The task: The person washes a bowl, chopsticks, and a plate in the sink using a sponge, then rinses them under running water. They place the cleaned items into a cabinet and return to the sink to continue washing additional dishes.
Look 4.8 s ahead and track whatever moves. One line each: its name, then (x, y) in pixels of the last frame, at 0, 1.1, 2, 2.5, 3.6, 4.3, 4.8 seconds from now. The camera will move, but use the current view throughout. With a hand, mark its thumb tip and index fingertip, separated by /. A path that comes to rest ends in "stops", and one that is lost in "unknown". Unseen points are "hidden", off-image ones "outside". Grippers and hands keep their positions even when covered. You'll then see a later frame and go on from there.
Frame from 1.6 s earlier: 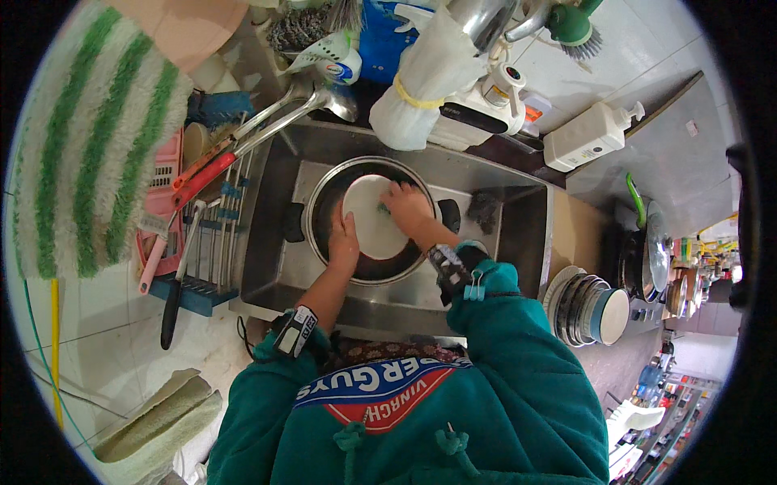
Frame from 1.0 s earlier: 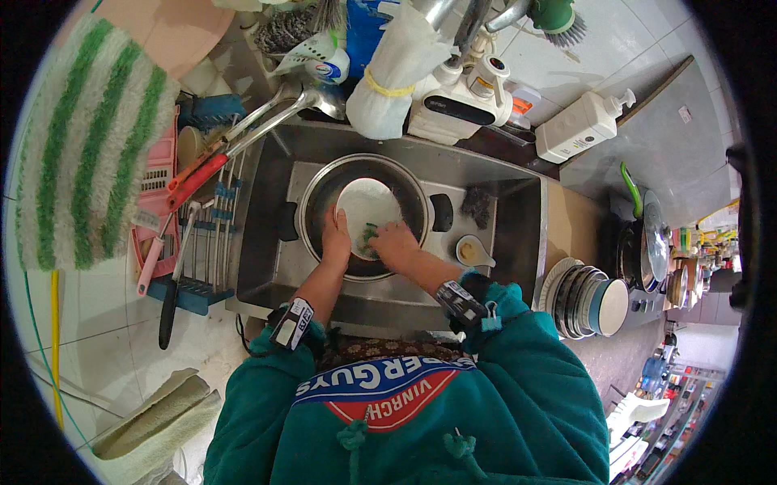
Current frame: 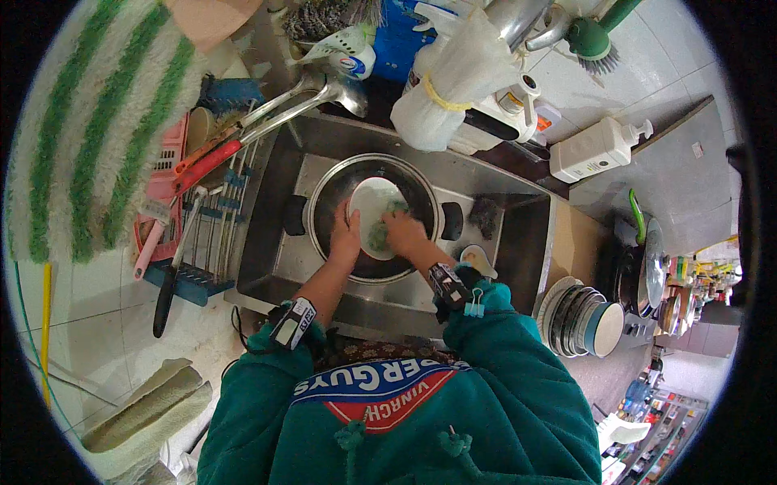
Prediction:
white floral bowl with red rim: (378, 216) (379, 216) (380, 210) (378, 194) (354, 183) (371, 226) (327, 198)
green and white striped sponge: (385, 228) (389, 234) (409, 232) (410, 237) (401, 217) (427, 240) (390, 237)
left hand: (355, 209)/(346, 200) (358, 208)/(346, 195) (341, 194)/(340, 177) (341, 182)/(342, 173) (358, 227)/(363, 213) (357, 226)/(374, 210) (337, 216)/(354, 197)
right hand: (392, 231)/(387, 216) (405, 246)/(393, 237) (408, 202)/(409, 187) (411, 223)/(420, 191) (361, 240)/(362, 204) (400, 164)/(371, 171) (371, 250)/(381, 211)

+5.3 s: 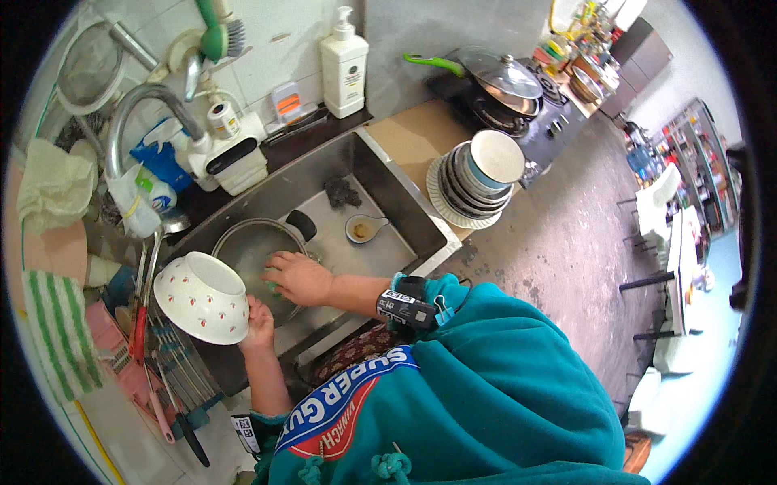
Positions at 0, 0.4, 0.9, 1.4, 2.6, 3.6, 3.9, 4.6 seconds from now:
white floral bowl with red rim: (202, 297) (252, 262) (297, 246) (343, 234) (371, 224) (380, 193) (334, 179) (383, 177)
green and white striped sponge: (273, 280) (288, 270) (310, 256) stops
left hand: (228, 302)/(237, 298) (269, 278)/(280, 270) (310, 275)/(302, 267) (352, 268)/(336, 260) (360, 259)/(348, 248) (330, 225)/(323, 191) (290, 221)/(275, 185) (364, 206)/(352, 199)
right hand: (282, 290)/(270, 277) (372, 259)/(365, 247) (504, 206)/(505, 196) (487, 197)/(482, 186) stops

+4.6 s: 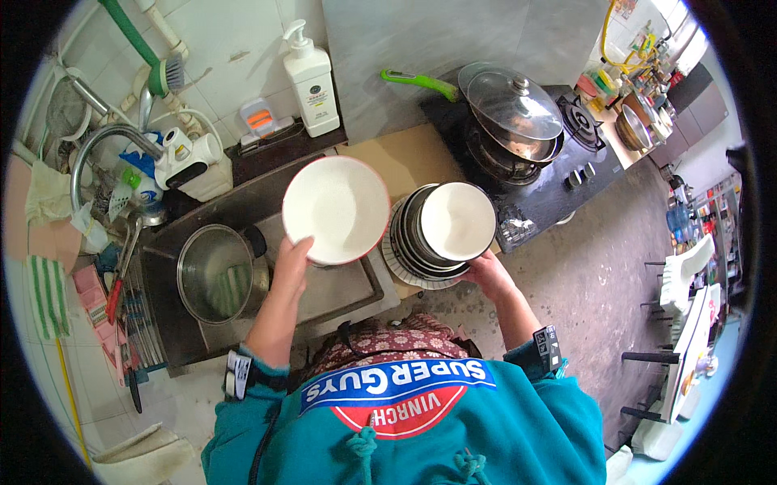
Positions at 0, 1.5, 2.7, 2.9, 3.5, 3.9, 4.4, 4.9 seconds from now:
white floral bowl with red rim: (336, 210) (385, 162) stops
stack of blue and white ceramic bowls: (455, 223) (455, 224) (453, 229) (452, 227) (463, 225) (371, 221) (248, 273) (188, 306)
left hand: (311, 237)/(308, 225) (401, 231)/(398, 211) (431, 233)/(421, 202) (424, 226)/(421, 199) (430, 227)/(431, 188) (323, 206)/(343, 182) (228, 265)/(250, 194) (194, 303)/(195, 207)
right hand: (463, 251)/(462, 237) (481, 229)/(480, 221) (471, 249)/(472, 224) (470, 247)/(468, 222) (476, 242)/(479, 220) (420, 226)/(414, 191) (331, 253)/(295, 243) (283, 265)/(244, 267)

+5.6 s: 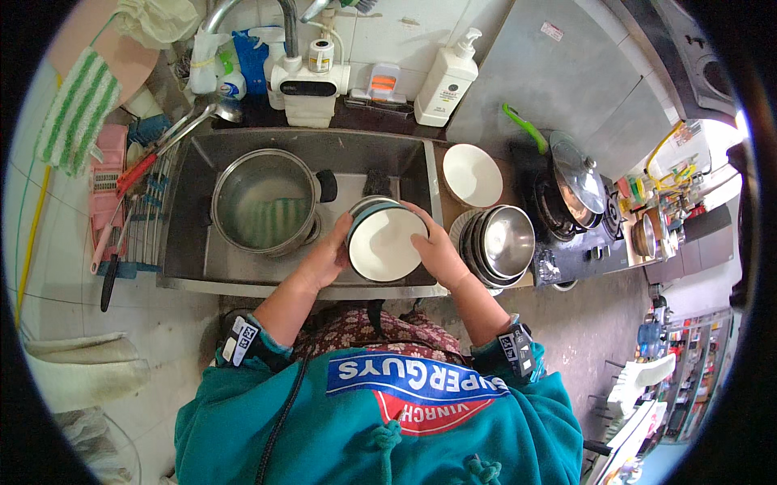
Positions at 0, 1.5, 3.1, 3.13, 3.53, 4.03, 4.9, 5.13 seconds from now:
stack of blue and white ceramic bowls: (385, 239) (374, 256) (334, 255) (335, 255) (336, 262) (329, 256) (315, 252) (315, 253)
stack of steel bowls: (501, 245) (501, 245) (488, 254) (488, 254) (491, 252) (487, 216) (418, 139) (402, 173)
left hand: (346, 220)/(364, 219) (356, 239)/(358, 238) (321, 255)/(324, 246) (321, 257)/(325, 246) (318, 261)/(327, 255) (317, 260)/(323, 249) (302, 265)/(311, 251) (303, 265)/(313, 256)
right hand: (414, 238)/(402, 208) (408, 275)/(408, 241) (504, 269)/(507, 261) (505, 268)/(507, 260) (518, 258)/(521, 249) (532, 219)/(536, 195) (466, 142)/(467, 97) (442, 162)/(424, 135)

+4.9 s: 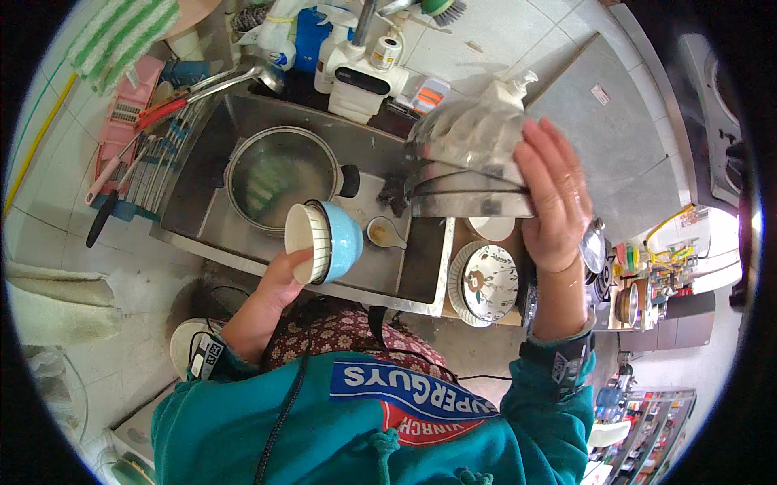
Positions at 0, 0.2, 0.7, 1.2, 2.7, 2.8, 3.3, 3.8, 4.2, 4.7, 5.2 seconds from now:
stack of blue and white ceramic bowls: (324, 242) (323, 244) (306, 303) (302, 436) outside outside outside outside outside outside outside
stack of steel bowls: (471, 164) (437, 189) (451, 233) (353, 372) outside outside outside outside outside (336, 484) (296, 463)
white cabinet door with black handle: hidden hidden hidden hidden (256, 444) (256, 444) (256, 444) (249, 462) (265, 477) (290, 481) (290, 481)
left hand: (309, 252)/(319, 240) (309, 253)/(320, 246) (299, 317)/(308, 298) (306, 449)/(304, 434) outside outside outside outside outside outside outside
right hand: (520, 181)/(536, 142) (483, 191)/(476, 161) (480, 231)/(479, 219) (365, 369)/(349, 358) outside outside outside outside outside outside/(331, 480) (304, 466)/(306, 461)

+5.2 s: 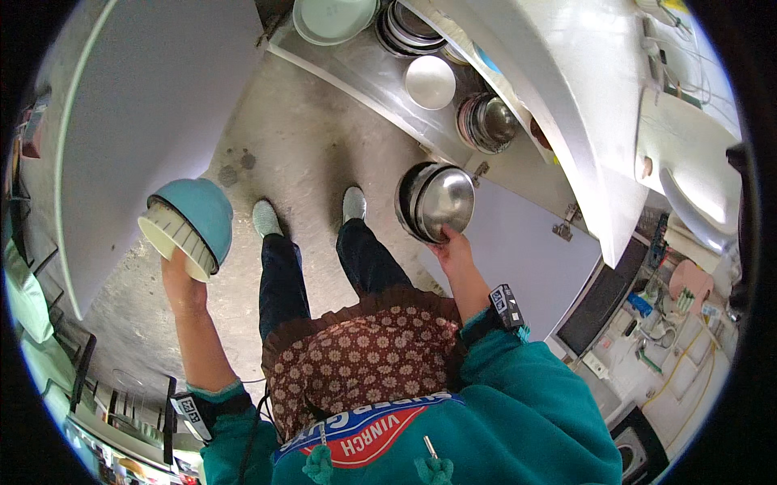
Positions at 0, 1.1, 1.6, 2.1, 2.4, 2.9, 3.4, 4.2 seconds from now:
stack of blue and white ceramic bowls: (187, 227) (260, 211) (290, 200) (294, 192) (292, 192) (296, 194) (297, 193) (297, 186)
stack of steel bowls: (436, 202) (417, 122) (376, 108) (358, 75) (368, 81) (363, 98) (363, 91) (337, 9)
left hand: (178, 238)/(175, 224) (259, 220)/(256, 211) (285, 205)/(283, 200) (284, 199)/(280, 193) (283, 197)/(280, 193) (285, 199)/(283, 195) (287, 199)/(283, 193) (285, 191)/(281, 185)
right hand: (446, 224)/(439, 222) (422, 149)/(418, 147) (389, 131)/(387, 127) (372, 100)/(371, 95) (383, 110)/(381, 103) (379, 128)/(377, 123) (378, 117)/(376, 112) (322, 100)/(326, 90)

